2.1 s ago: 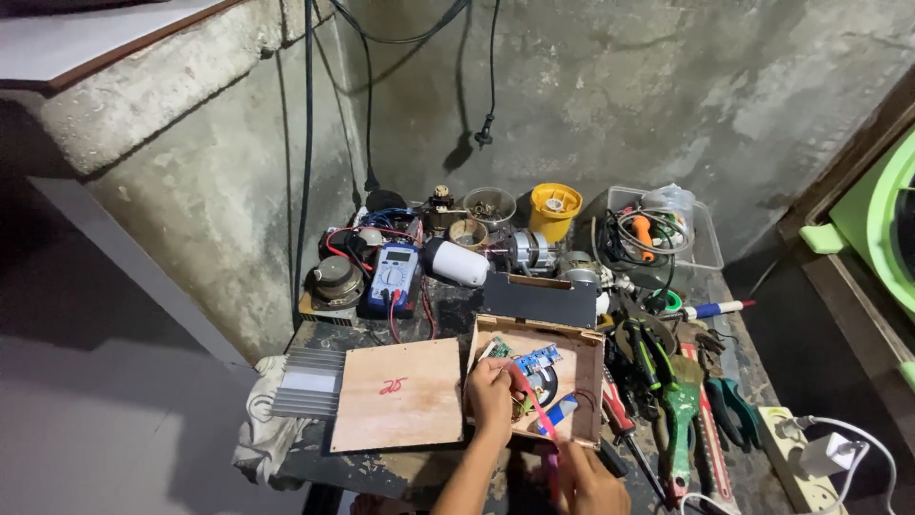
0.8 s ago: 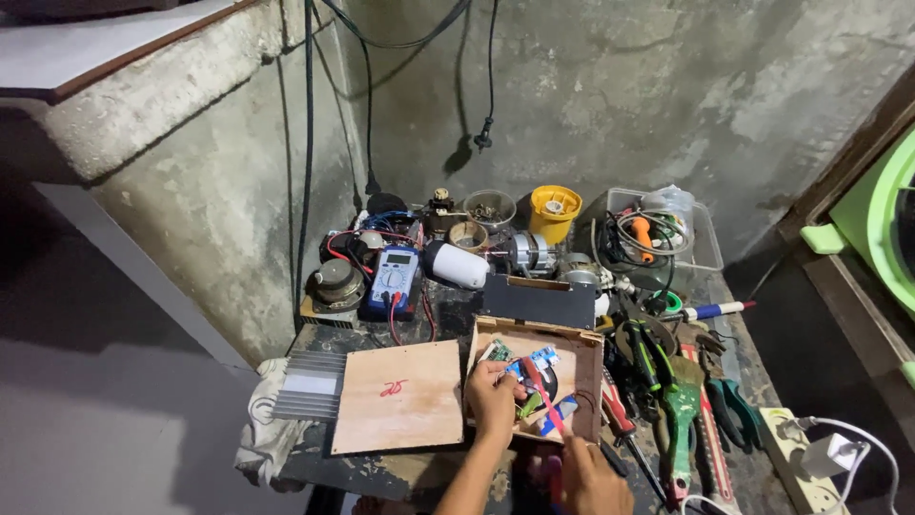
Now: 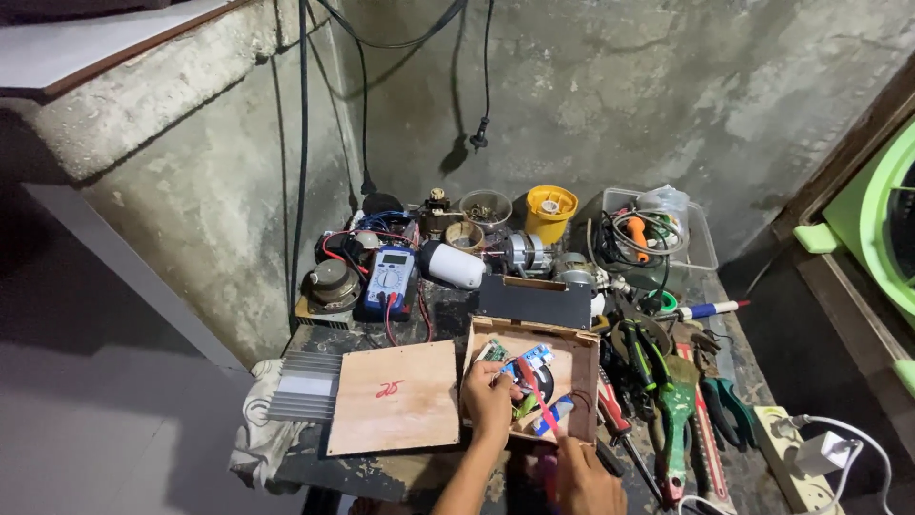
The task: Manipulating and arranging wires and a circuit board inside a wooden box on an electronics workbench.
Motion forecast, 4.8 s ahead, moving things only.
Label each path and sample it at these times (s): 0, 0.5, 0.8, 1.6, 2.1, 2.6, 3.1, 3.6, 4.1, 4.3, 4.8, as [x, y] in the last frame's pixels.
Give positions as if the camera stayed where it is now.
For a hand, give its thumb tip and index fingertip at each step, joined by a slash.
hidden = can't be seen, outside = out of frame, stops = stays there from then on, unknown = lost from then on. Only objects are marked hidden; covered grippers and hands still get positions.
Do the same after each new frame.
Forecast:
red toothbrush: [546, 412] [558, 398] [551, 409] [562, 395] [548, 409] [564, 401] [569, 389] [557, 394] [548, 407] stops
right hand: [558, 454]/[557, 438] [565, 436]/[575, 431] [568, 447]/[566, 438] [573, 439]/[576, 425] [563, 442]/[558, 437] [581, 444]/[580, 436] [577, 434]/[578, 408] [569, 435]/[570, 424] [562, 443]/[560, 437] [553, 475]/[557, 442] [560, 449]/[556, 439]

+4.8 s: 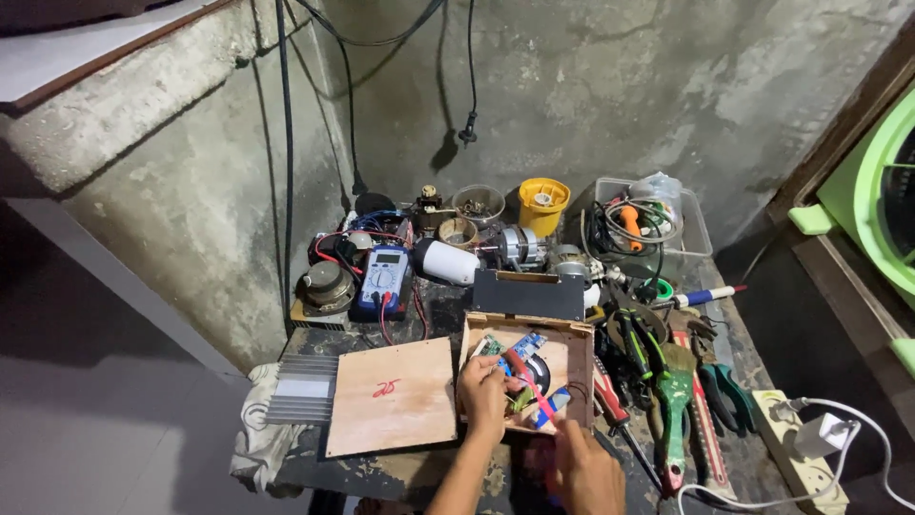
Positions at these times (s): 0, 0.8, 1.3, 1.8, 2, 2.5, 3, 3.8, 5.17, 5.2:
red toothbrush: [543, 403] [554, 413] [573, 439] [564, 418] [561, 424] [561, 411] [561, 416] [561, 417] [584, 416] [584, 416]
blue circuit board: [520, 352] [519, 353] [517, 354] [511, 353] [510, 350] [509, 351] [511, 349] [510, 352] [534, 336] [535, 335]
left hand: [499, 371]/[503, 360] [500, 371]/[501, 362] [502, 381]/[499, 359] [524, 408]/[513, 370] [523, 406]/[513, 368] [522, 408]/[510, 369] [522, 409]/[512, 369] [526, 408]/[516, 371] [508, 345]/[524, 327] [507, 341]/[523, 324]
right hand: [559, 440]/[556, 430] [576, 458]/[570, 439] [590, 486]/[586, 466] [577, 460]/[576, 437] [575, 476]/[578, 440] [574, 460]/[566, 452] [567, 473]/[568, 452] [573, 464]/[572, 439] [602, 465]/[598, 443] [601, 466]/[598, 443]

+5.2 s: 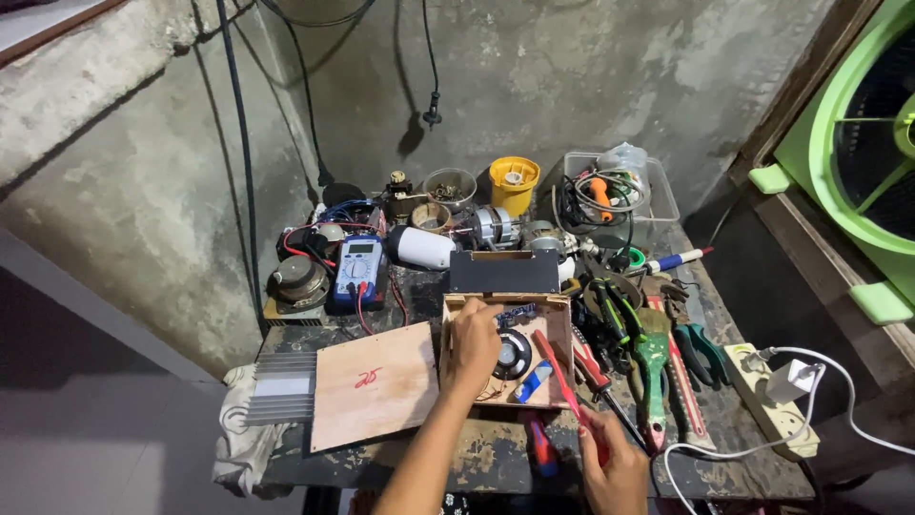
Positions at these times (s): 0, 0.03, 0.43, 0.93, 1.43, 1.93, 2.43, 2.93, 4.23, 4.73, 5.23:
red toothbrush: [565, 386] [565, 386] [576, 395] [638, 383] [655, 381] [656, 392] stops
red and blue screwdriver: [540, 442] [540, 442] [540, 442] [540, 442] [540, 442] [542, 440] [588, 456] [556, 336] stops
left hand: [487, 324]/[502, 305] [486, 321]/[501, 302] [489, 318]/[496, 315] [487, 361]/[491, 340] [487, 365]/[490, 341] [488, 365]/[490, 339] [487, 364]/[488, 336] [492, 363]/[481, 329] [499, 335]/[487, 321] stops
right hand: [585, 431]/[581, 410] [585, 432]/[580, 411] [596, 441]/[593, 423] [652, 444]/[646, 413] [654, 417]/[663, 388] [525, 457]/[547, 442] [615, 475]/[604, 457] [577, 343]/[575, 333] [584, 336]/[597, 341] stops

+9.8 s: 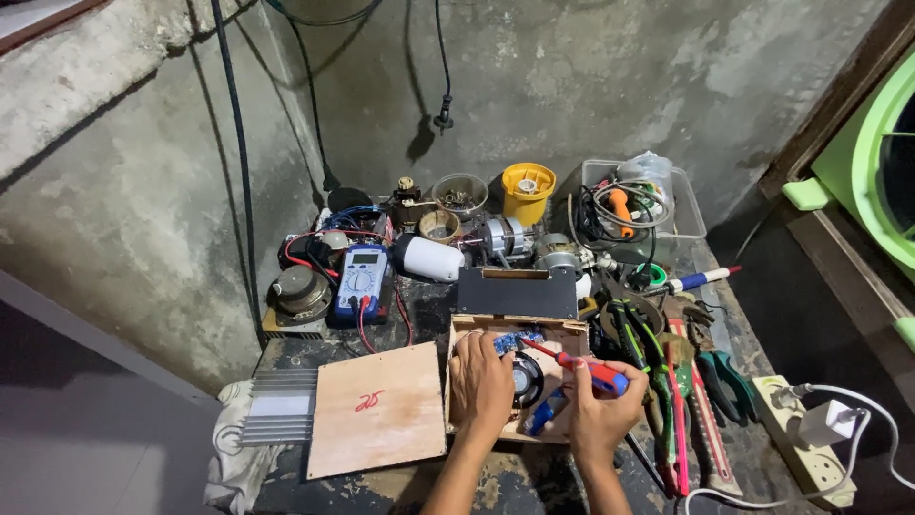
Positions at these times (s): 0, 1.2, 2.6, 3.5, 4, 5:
red and blue screwdriver: [576, 365] [566, 371] [558, 377] [550, 377] [570, 377] [583, 377]
right hand: [582, 363]/[608, 366] [553, 374]/[590, 356] [548, 375]/[556, 367] [539, 376]/[549, 368] [559, 376]/[572, 365] [571, 372]/[585, 366]

